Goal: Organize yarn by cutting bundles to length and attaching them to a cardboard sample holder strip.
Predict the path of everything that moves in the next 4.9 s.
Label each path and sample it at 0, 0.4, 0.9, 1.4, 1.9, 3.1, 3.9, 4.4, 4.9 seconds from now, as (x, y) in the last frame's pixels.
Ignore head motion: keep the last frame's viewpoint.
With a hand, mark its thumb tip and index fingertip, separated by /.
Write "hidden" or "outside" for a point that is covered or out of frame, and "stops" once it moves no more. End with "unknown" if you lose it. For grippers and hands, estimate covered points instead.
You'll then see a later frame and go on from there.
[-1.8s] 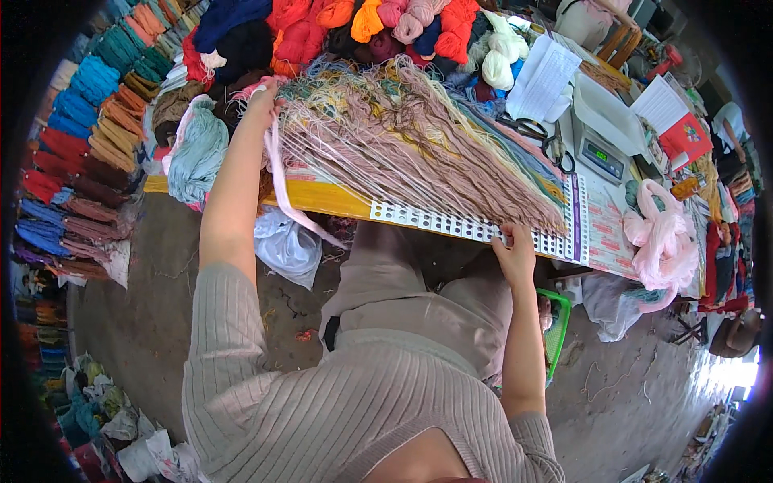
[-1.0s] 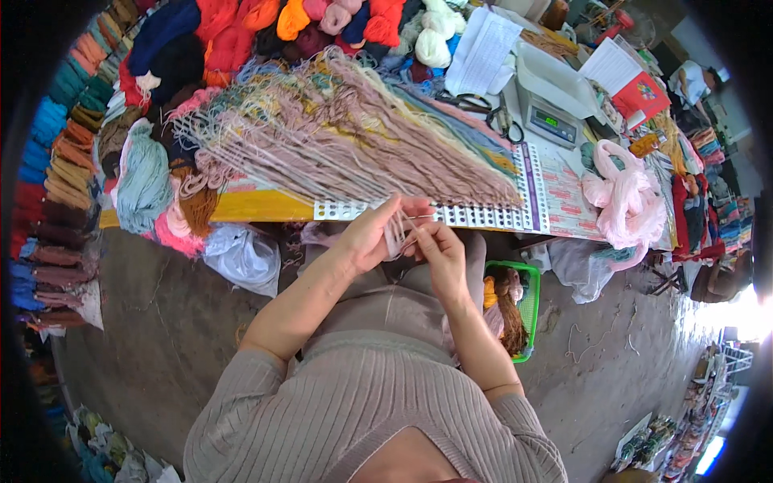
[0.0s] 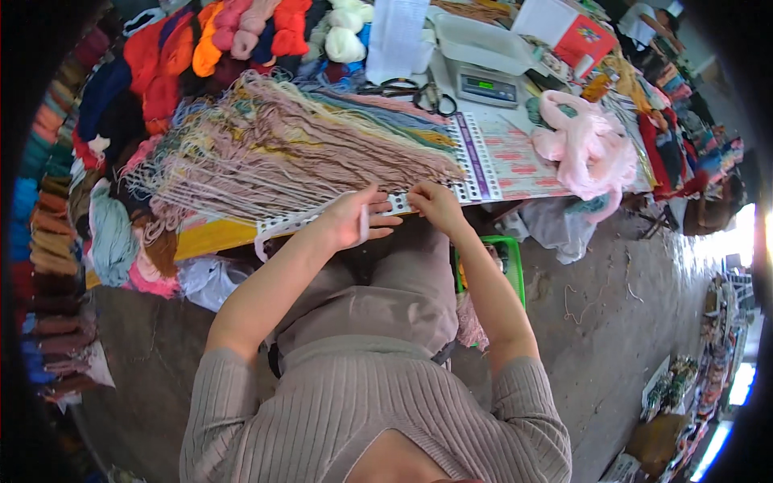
pale pink yarn bundle: (362, 225) (314, 209) (299, 217) (284, 230) (259, 233) (247, 256) (197, 170) (154, 150) (267, 186)
pale pink yarn strand: (408, 197) (398, 196) (364, 191) (379, 201) (365, 198) hidden hidden hidden hidden
pale pink yarn strand: hidden hidden hidden hidden hidden hidden (515, 220) (566, 239) (436, 214)
left hand: (372, 184)/(389, 197) (394, 196)/(395, 196) (313, 167)/(316, 168) (302, 188)/(302, 194) (258, 180)/(268, 188) (306, 192)/(334, 192) unknown

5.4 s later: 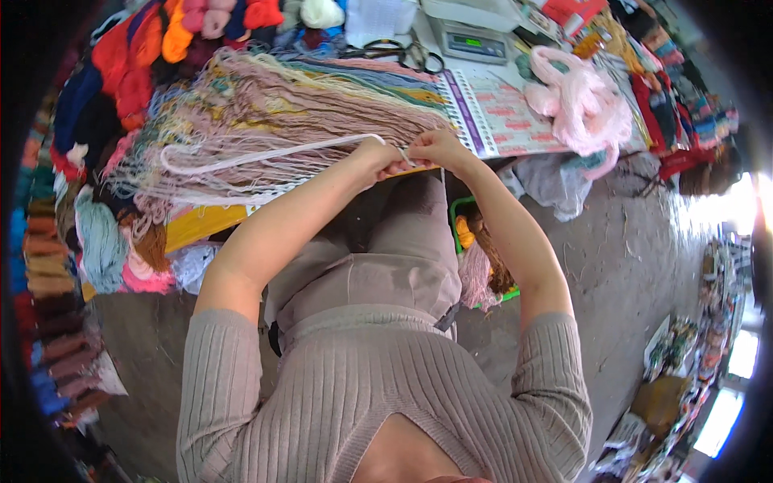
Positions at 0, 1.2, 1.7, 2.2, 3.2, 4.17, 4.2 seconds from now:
pale pink yarn bundle: (266, 155) (286, 157) (277, 159) (105, 169) (260, 117) (166, 184) (189, 166)
pale pink yarn strand: (417, 163) (399, 145) (361, 141) hidden hidden hidden hidden
pale pink yarn strand: hidden hidden hidden hidden hidden (554, 171) (571, 197)
left hand: (403, 159)/(403, 165) (313, 94)/(329, 77) (253, 108)/(267, 107) unknown
right hand: (410, 153)/(414, 159) (402, 155)/(407, 159) (408, 148)/(406, 160) (414, 153)/(416, 158) (293, 146)/(284, 143) (636, 211)/(634, 216) (644, 227)/(641, 233)

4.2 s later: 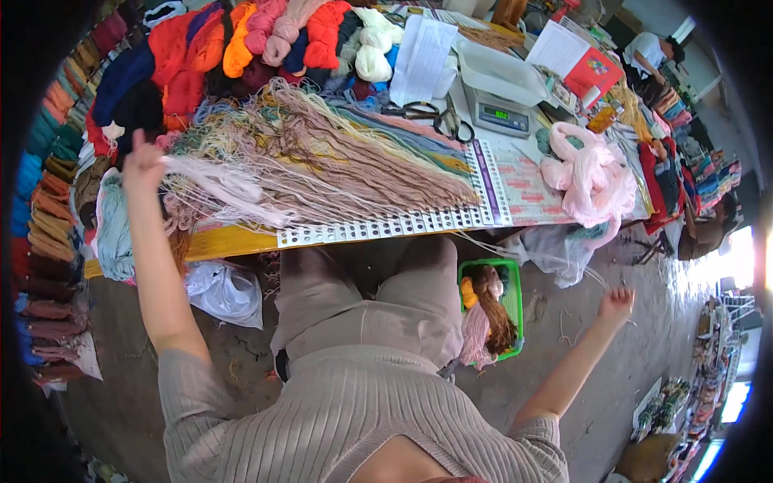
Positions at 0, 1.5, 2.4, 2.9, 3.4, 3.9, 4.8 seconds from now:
pale pink yarn bundle: (220, 184) (269, 191) (305, 191) (386, 216) (227, 193) (323, 198) (345, 183)
pale pink yarn strand: (568, 263) (429, 196) hidden hidden hidden hidden hidden
pale pink yarn strand: hidden hidden hidden (412, 217) (564, 278) (452, 219) (449, 206)
left hand: (130, 148)/(144, 130) (404, 148)/(416, 142) (363, 181)/(375, 184) (384, 177)/(416, 186) (179, 117)/(197, 105) (429, 201)/(438, 216) (437, 196)/(446, 191)
right hand: (632, 290)/(629, 294) (442, 218)/(443, 220) (426, 215)/(420, 214) (422, 214)/(418, 223) (629, 264)/(627, 260) (449, 213)/(450, 217) (452, 213)/(451, 218)

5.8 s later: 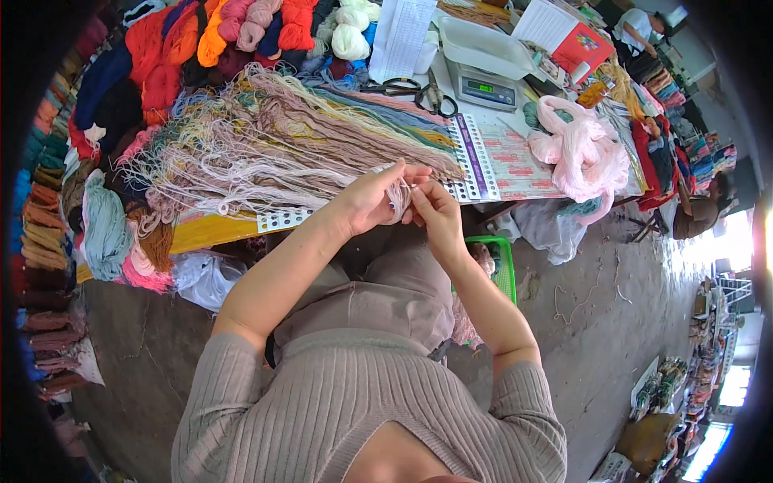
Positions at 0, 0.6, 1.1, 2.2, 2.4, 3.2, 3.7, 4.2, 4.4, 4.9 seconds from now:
pale pink yarn bundle: (394, 196) (243, 168) (325, 177) (333, 164) (335, 165) (304, 166) (305, 162) (393, 200) (394, 194) (252, 151)
pale pink yarn strand: hidden (558, 259) (459, 224) (457, 218) (456, 220) (439, 175) hidden hidden hidden hidden
left hand: (402, 163)/(431, 177) (176, 109)/(199, 91) (428, 172)/(438, 193) (442, 189)/(440, 196) (438, 194)/(439, 193) (427, 138)/(435, 136) (282, 119)/(289, 119) (403, 164)/(428, 177) (399, 156)/(426, 168) (185, 96)/(197, 86)
right hand: (415, 192)/(409, 197) (641, 258)/(638, 261) (450, 193)/(451, 196) (447, 190)/(448, 192) (449, 192)/(449, 194) (451, 193)/(452, 196) (452, 185)/(447, 196) (408, 191)/(403, 193) (414, 187)/(409, 192) (630, 250)/(627, 255)

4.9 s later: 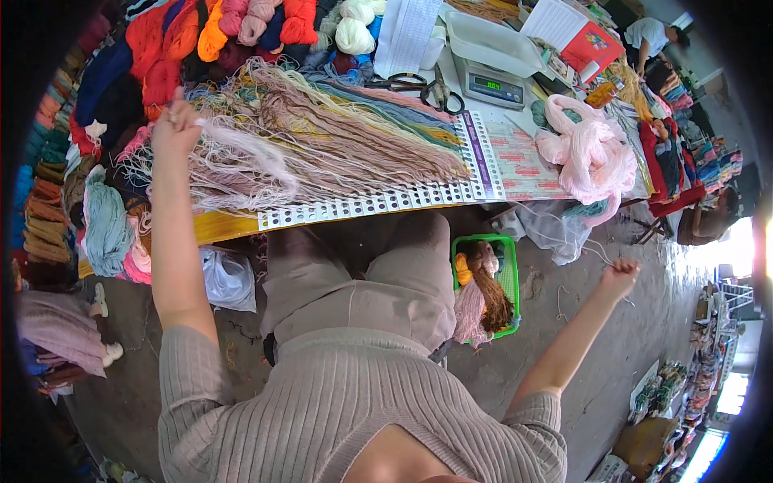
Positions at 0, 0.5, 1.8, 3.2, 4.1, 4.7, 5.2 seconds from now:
pale pink yarn bundle: (251, 150) (351, 179) (277, 154) (306, 174) (368, 169) (346, 164) (331, 163)
pale pink yarn strand: (586, 248) (472, 224) (439, 163) hidden hidden hidden hidden
pale pink yarn strand: hidden hidden hidden hidden (481, 208) (471, 215) (470, 177)
left hand: (183, 96)/(195, 85) (436, 172)/(445, 190) (412, 136)/(415, 145) (414, 144)/(438, 157) (433, 163)/(448, 178) (468, 192)/(467, 190) (456, 145)/(465, 142)
right hand: (633, 253)/(630, 258) (463, 190)/(464, 193) (466, 180)/(463, 189) (439, 178)/(434, 185) (479, 188)/(478, 187) (469, 185)/(469, 189) (468, 186)/(468, 188)

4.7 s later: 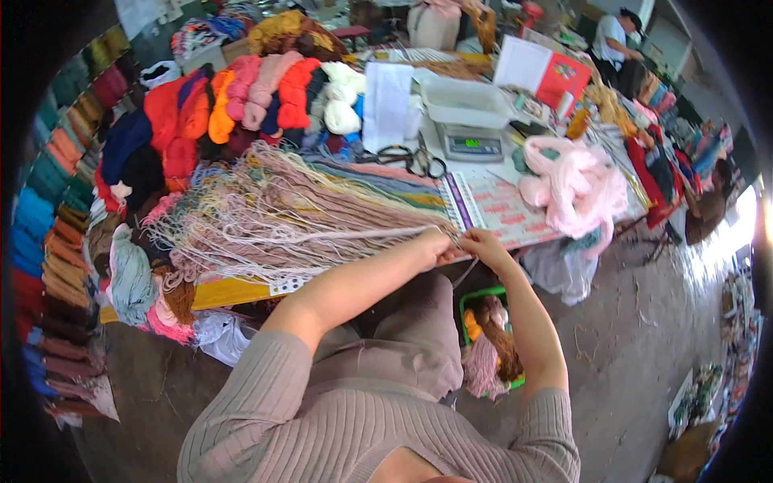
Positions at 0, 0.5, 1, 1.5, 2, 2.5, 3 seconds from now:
pale pink yarn bundle: (344, 233) (329, 233) (334, 219) (337, 255) (348, 243) (348, 217) (368, 224)
pale pink yarn strand: (465, 268) (457, 232) hidden hidden hidden hidden hidden
pale pink yarn strand: hidden hidden hidden hidden (462, 223) (504, 261) (473, 270)
left hand: (459, 246)/(458, 245) (437, 204)/(447, 200) (300, 175)/(304, 173) (417, 216)/(441, 227) (326, 192)/(331, 201) (415, 201)/(431, 210) (462, 236)/(464, 240)
right hand: (459, 240)/(461, 243) (458, 241)/(460, 243) (460, 236)/(456, 245) (415, 243)/(411, 244) (542, 223)/(536, 225) (500, 234)/(500, 231) (469, 238)/(470, 240)

